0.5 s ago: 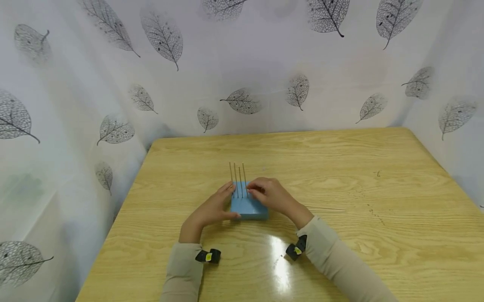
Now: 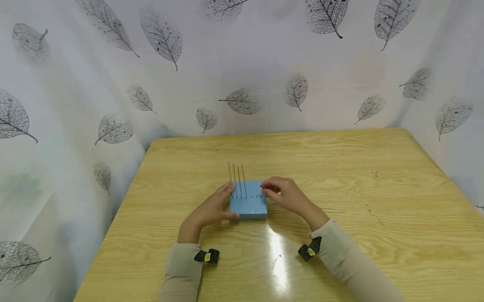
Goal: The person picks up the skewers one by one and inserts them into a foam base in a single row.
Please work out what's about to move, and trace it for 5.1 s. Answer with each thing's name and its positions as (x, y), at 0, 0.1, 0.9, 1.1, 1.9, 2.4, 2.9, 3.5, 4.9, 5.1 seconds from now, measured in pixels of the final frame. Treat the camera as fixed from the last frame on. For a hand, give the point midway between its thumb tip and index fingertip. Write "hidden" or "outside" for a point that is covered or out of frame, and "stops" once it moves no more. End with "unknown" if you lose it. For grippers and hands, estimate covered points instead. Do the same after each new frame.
thin wooden skewer: (306, 206) (306, 206) (306, 206) (306, 206) (306, 206) (306, 206) (307, 204) (305, 197) (294, 171) (292, 169)
right hand: (261, 191) (264, 191) (292, 193) (300, 192) (314, 198) (314, 203) (315, 203) (312, 199) (290, 186) (286, 185)

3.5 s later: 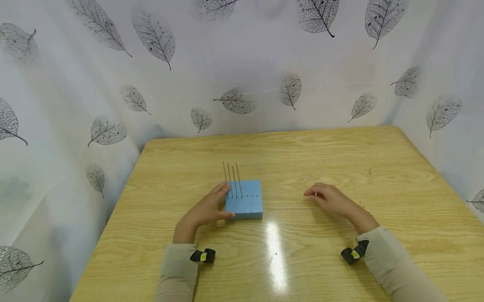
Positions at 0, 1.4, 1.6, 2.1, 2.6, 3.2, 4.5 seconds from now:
thin wooden skewer: (299, 195) (288, 169) (286, 168) (272, 167) (259, 168) (250, 170) (247, 177)
right hand: (307, 197) (285, 184) (280, 183) (267, 181) (255, 182) (247, 182) (244, 190)

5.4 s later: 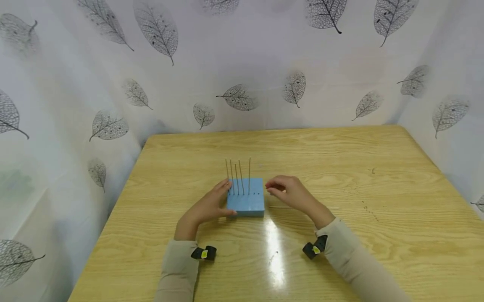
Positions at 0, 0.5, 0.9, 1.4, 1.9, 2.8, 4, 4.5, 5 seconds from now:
thin wooden skewer: (302, 207) (302, 207) (302, 207) (302, 207) (302, 207) (304, 207) (300, 176) (297, 169) (281, 168)
right hand: (266, 190) (284, 191) (297, 192) (308, 195) (313, 201) (310, 204) (303, 186) (292, 182) (277, 181)

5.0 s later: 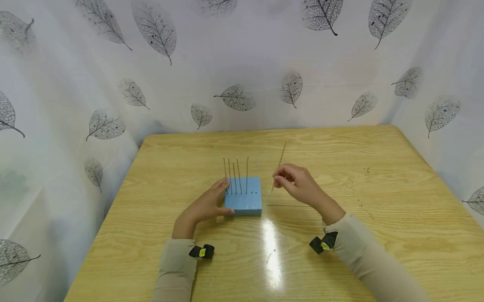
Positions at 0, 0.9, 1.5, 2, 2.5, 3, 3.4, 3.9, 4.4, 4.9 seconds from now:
thin wooden skewer: (278, 167) (259, 168) (255, 171) (253, 176) stops
right hand: (274, 180) (255, 179) (251, 183) (251, 188) (253, 188) (271, 189) (287, 190) (301, 193) (307, 195) (307, 201)

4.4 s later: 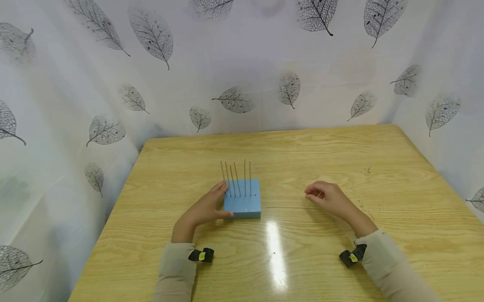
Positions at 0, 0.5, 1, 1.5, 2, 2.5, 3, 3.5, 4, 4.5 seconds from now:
thin wooden skewer: (301, 208) (301, 208) (301, 207) (300, 204) (298, 187) (303, 171) (281, 170) (265, 169) (261, 169) (258, 174)
right hand: (306, 196) (306, 203) (304, 206) (304, 204) (302, 193) (295, 185) (278, 180) (261, 178) (257, 178) (254, 185)

